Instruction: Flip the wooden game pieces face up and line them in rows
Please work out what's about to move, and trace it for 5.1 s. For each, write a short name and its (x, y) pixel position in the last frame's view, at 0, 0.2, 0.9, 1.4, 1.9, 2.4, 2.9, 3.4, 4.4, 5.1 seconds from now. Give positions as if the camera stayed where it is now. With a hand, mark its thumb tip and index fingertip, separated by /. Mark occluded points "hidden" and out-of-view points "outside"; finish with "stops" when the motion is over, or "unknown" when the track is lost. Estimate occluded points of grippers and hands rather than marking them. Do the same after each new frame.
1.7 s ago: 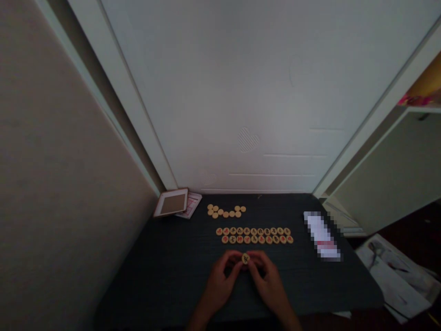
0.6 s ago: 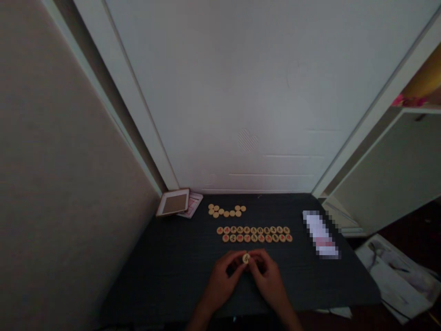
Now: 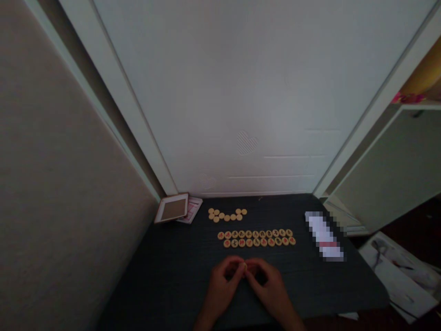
left hand: (245, 266)/(246, 265) (245, 265)/(246, 264) (249, 271)/(252, 262) (247, 268)/(250, 259) (245, 268)/(246, 263) (246, 267)/(248, 257) (249, 271)/(252, 260) (247, 268)/(249, 257) (246, 267)/(248, 255) (248, 268)/(248, 260)
right hand: (246, 273)/(244, 266) (244, 276)/(243, 266) (247, 267)/(248, 266) (250, 265)/(247, 262) (248, 268)/(244, 263) (250, 265)/(246, 260) (250, 264)/(249, 264) (251, 266)/(247, 262) (249, 268)/(246, 259) (252, 265)/(248, 263)

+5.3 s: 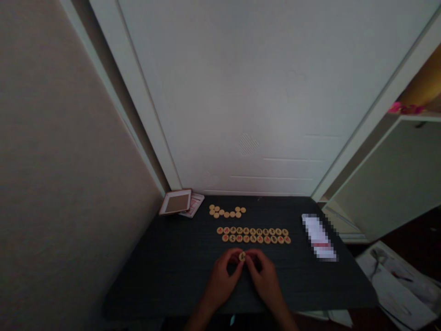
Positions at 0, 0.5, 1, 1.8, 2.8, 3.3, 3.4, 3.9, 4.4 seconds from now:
round wooden chess piece: (243, 257) (214, 241) (217, 238) stops
round wooden chess piece: (216, 216) (216, 216) (216, 216) (216, 216) (208, 234) (229, 242) (238, 249) (240, 256) (242, 255)
left hand: (244, 260)/(245, 253) (214, 245)/(215, 238) (216, 243)/(217, 240) (211, 226)/(216, 219) (207, 238)/(212, 233) (227, 246)/(229, 241) (237, 253)/(239, 249) (241, 259)/(244, 254) (242, 258)/(246, 253)

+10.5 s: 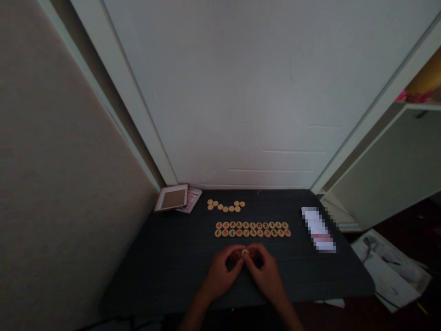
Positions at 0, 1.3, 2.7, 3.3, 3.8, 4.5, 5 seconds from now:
round wooden chess piece: (245, 253) (243, 251) (212, 226) stops
round wooden chess piece: (210, 207) (210, 207) (210, 207) (204, 215) (206, 226) (241, 252) (241, 254)
left hand: (244, 259)/(247, 250) (244, 257)/(247, 247) (211, 229)/(214, 219) (202, 222)/(207, 216) (208, 231)/(209, 224) (244, 253)/(247, 253) (242, 251)/(243, 251)

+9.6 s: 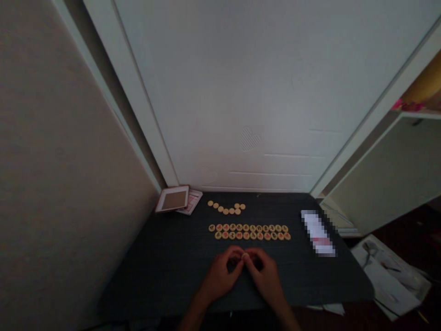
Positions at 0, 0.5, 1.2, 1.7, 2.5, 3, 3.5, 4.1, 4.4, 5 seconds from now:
round wooden chess piece: (244, 256) (244, 255) (243, 252) (244, 254) (244, 254) (224, 241) (209, 236) stops
left hand: (246, 259)/(247, 256) (244, 257)/(245, 253) (243, 257)/(245, 251) (245, 260)/(247, 253) (245, 258)/(247, 252) (224, 248)/(224, 239) (210, 240)/(208, 236) (210, 240)/(207, 238) (207, 241)/(207, 238) (201, 242)/(205, 240)
right hand: (246, 257)/(244, 255) (244, 261)/(243, 252) (245, 259)/(243, 250) (245, 256)/(244, 254) (249, 256)/(245, 252) (248, 258)/(244, 254) (248, 258)/(243, 256) (246, 257)/(242, 255) (245, 220)/(242, 214) (243, 210)/(235, 207)

